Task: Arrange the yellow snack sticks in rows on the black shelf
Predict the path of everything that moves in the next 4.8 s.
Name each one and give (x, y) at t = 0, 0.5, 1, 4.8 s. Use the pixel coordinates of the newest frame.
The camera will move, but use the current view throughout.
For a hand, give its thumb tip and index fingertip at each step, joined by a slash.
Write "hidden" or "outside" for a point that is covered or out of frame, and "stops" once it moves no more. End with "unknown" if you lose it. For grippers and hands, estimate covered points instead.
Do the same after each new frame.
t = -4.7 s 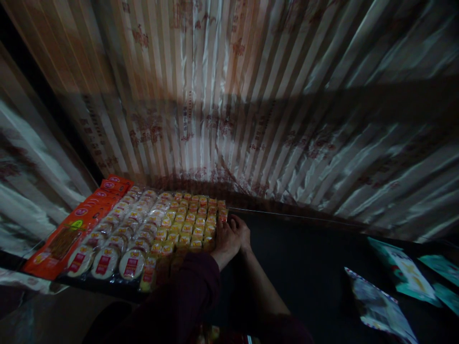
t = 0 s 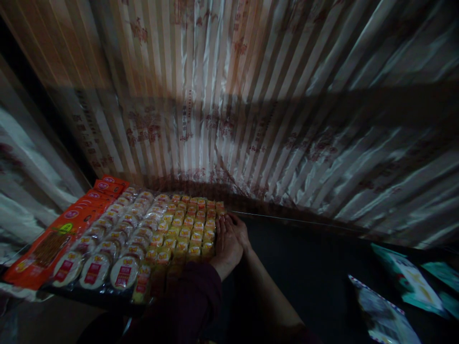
right hand: (226, 217)/(224, 215) (232, 223)/(230, 220) (234, 255)/(230, 250) outside

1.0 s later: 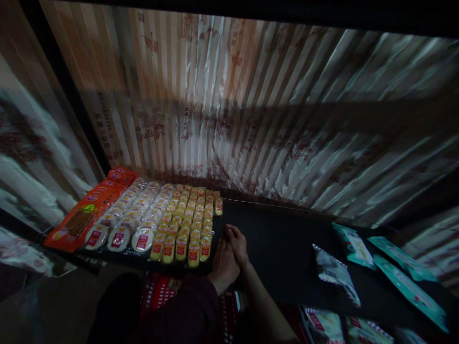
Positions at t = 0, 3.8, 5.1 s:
yellow snack stick packet with red label: hidden (184, 320) (166, 339)
right hand: (229, 229)/(226, 226) (187, 325)/(185, 322) outside/(162, 334)

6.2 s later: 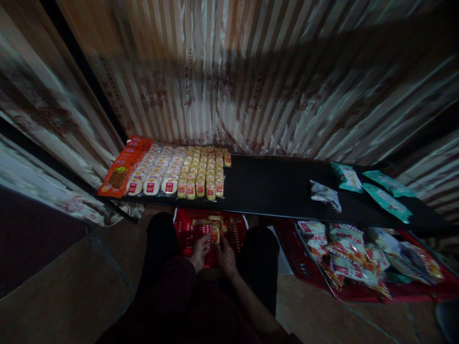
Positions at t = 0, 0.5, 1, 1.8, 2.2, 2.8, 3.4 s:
yellow snack stick packet with red label: (215, 234) (219, 233) (225, 232) (235, 212) (240, 198) (239, 190) (238, 186)
left hand: (208, 237)/(212, 235) (211, 236)/(214, 235) (219, 236)/(222, 234) (231, 219)/(234, 216) (238, 205)/(239, 202) (237, 197)/(240, 194) (238, 193)/(241, 190)
right hand: (218, 242)/(218, 233) (221, 240)/(221, 234) (226, 238)/(225, 232) (236, 221)/(237, 214) (240, 207)/(241, 202) (241, 199)/(241, 194) (240, 196)/(239, 190)

